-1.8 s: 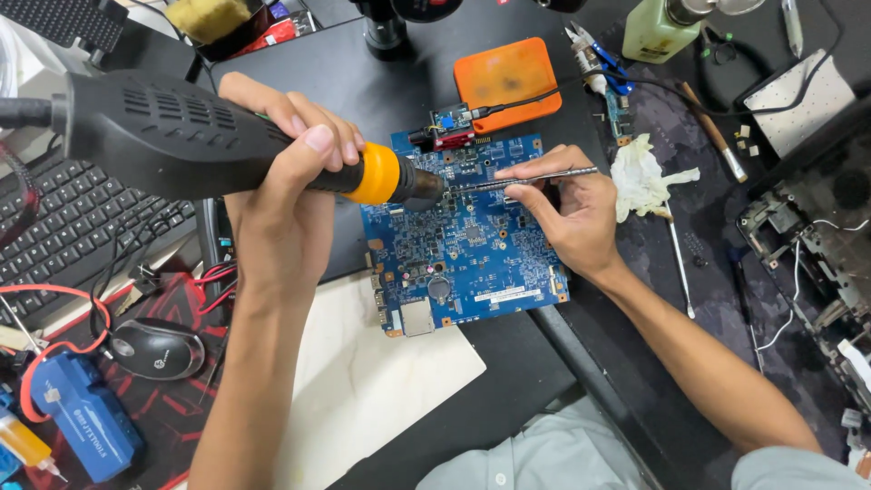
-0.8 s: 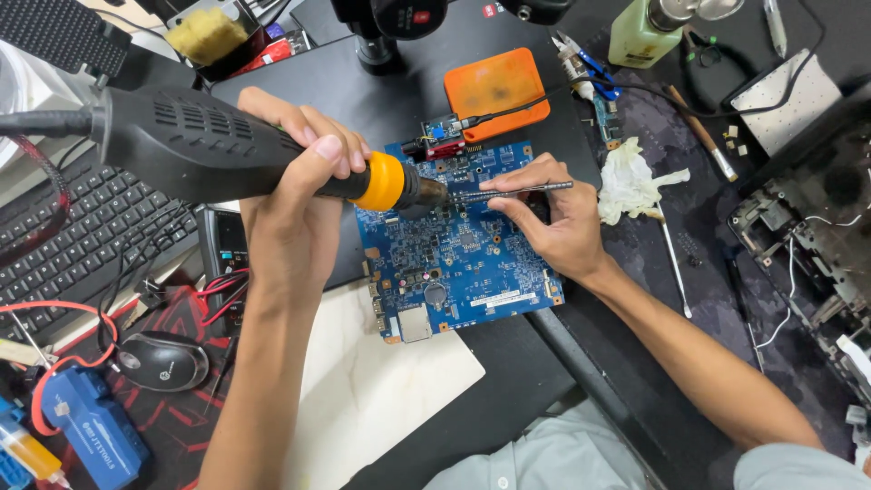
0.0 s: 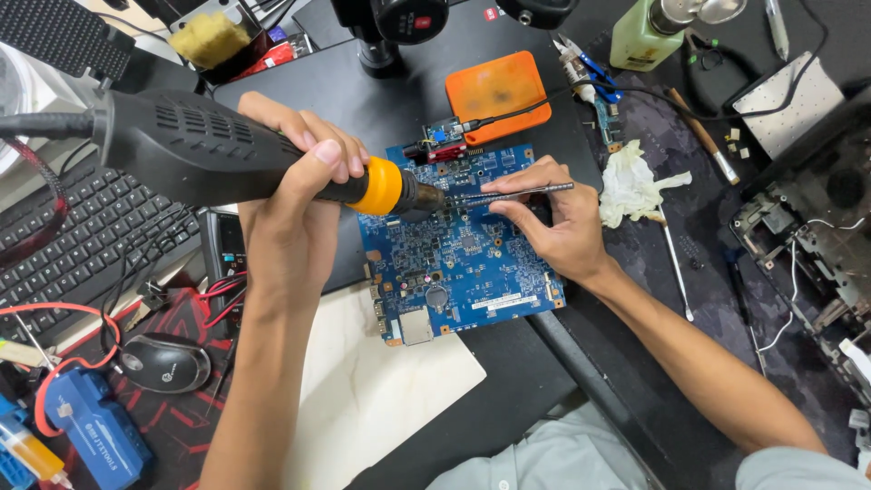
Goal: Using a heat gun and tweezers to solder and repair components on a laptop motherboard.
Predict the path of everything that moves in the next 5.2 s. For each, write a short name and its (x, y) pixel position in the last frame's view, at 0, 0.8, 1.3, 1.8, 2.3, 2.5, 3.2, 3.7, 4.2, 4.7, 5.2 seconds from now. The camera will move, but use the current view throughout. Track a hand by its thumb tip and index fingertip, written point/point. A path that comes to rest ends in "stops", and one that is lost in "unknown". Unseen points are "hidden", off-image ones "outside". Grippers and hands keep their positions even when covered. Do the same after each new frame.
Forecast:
black heat gun with orange collar: (250, 159) (261, 161) (252, 152) (249, 152) (247, 152) (247, 151) (256, 159) (249, 159) (241, 178) (255, 168) (253, 176)
metal tweezers: (509, 195) (533, 160) (518, 172) stops
right hand: (496, 206)/(500, 190) (517, 174)/(525, 155) (505, 188)/(511, 169) (498, 195)/(504, 177) (496, 196)/(502, 179) (496, 197)/(502, 178) (499, 193)/(508, 177) stops

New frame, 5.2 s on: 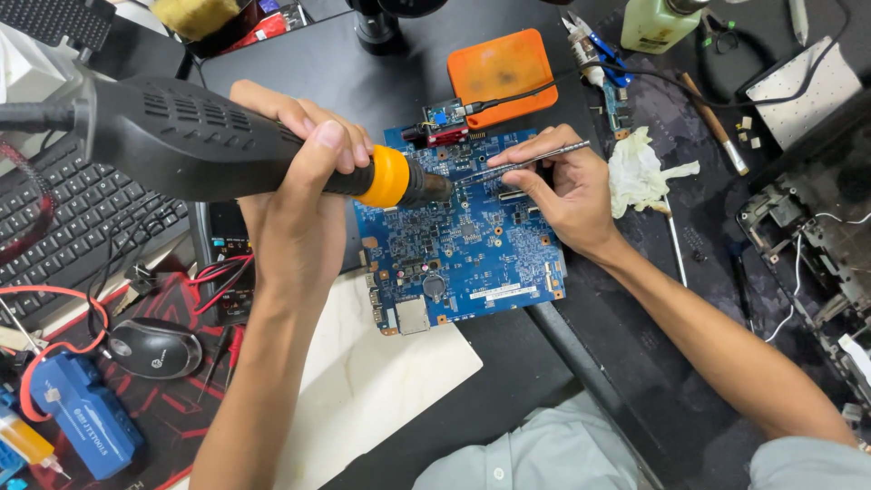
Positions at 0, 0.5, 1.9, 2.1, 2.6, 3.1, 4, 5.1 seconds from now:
metal tweezers: (524, 162) (518, 163) (518, 166) (518, 164) (519, 163) (519, 165) (548, 156) (535, 151)
right hand: (508, 176)/(518, 159) (504, 178)/(511, 162) (503, 181)/(511, 163) (503, 181)/(512, 162) (505, 178)/(511, 162) (503, 181)/(510, 163) (529, 169)/(541, 149) (526, 160)/(537, 140)

